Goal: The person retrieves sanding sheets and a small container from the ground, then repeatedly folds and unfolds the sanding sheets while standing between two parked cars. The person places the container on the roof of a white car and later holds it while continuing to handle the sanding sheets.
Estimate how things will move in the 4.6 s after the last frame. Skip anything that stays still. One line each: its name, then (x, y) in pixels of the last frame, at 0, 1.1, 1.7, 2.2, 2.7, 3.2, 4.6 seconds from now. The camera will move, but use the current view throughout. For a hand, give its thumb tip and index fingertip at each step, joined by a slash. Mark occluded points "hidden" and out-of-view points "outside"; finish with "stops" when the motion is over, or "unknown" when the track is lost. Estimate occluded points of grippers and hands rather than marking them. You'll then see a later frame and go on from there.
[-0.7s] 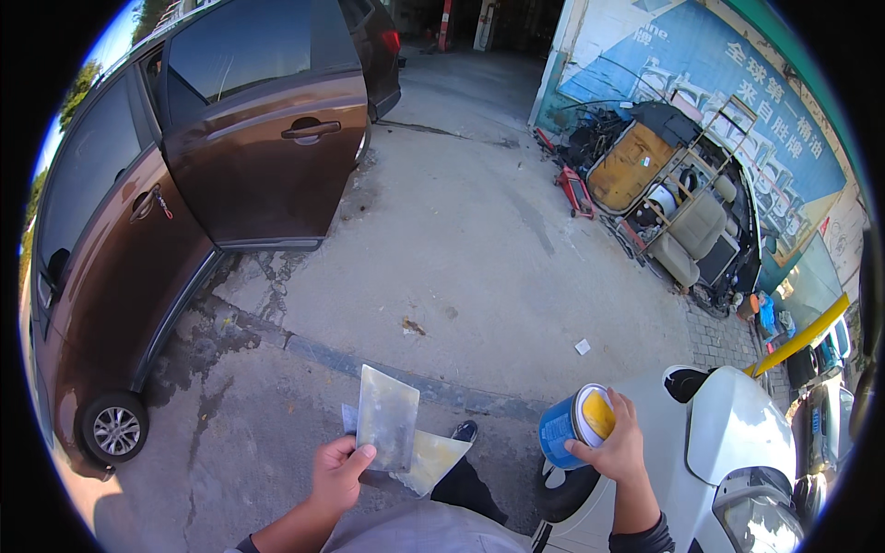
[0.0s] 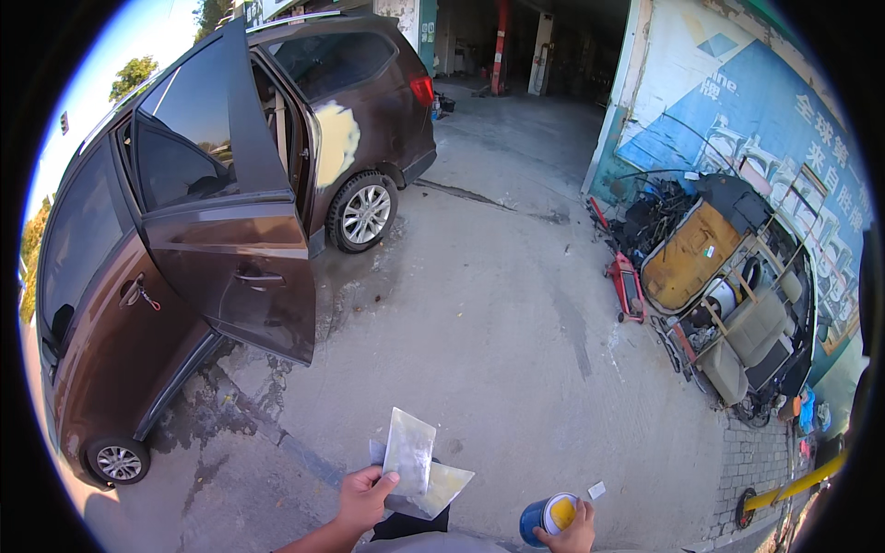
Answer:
bunch of flat putty scraper sheets: (413, 463) (474, 205) (456, 227) (474, 257) (489, 248) (486, 254) (485, 256)
blue can with white lid: (541, 523) (551, 279) (498, 259) (505, 276) stops
small round container of yellow paste: (563, 513) (561, 262) (505, 248) (508, 266) (513, 270) (519, 266) (528, 269)
left hand: (394, 470)/(399, 476) (465, 205)/(469, 211) (451, 226)/(453, 230) (470, 258)/(472, 262) (485, 249)/(487, 253) (481, 254)/(483, 258) (479, 256)/(482, 260)
right hand: (537, 532)/(583, 500) (550, 281)/(569, 264) (502, 263)/(511, 248) (508, 281)/(512, 265) (512, 285)/(518, 267) (515, 276)/(521, 262) (513, 285)/(510, 269)

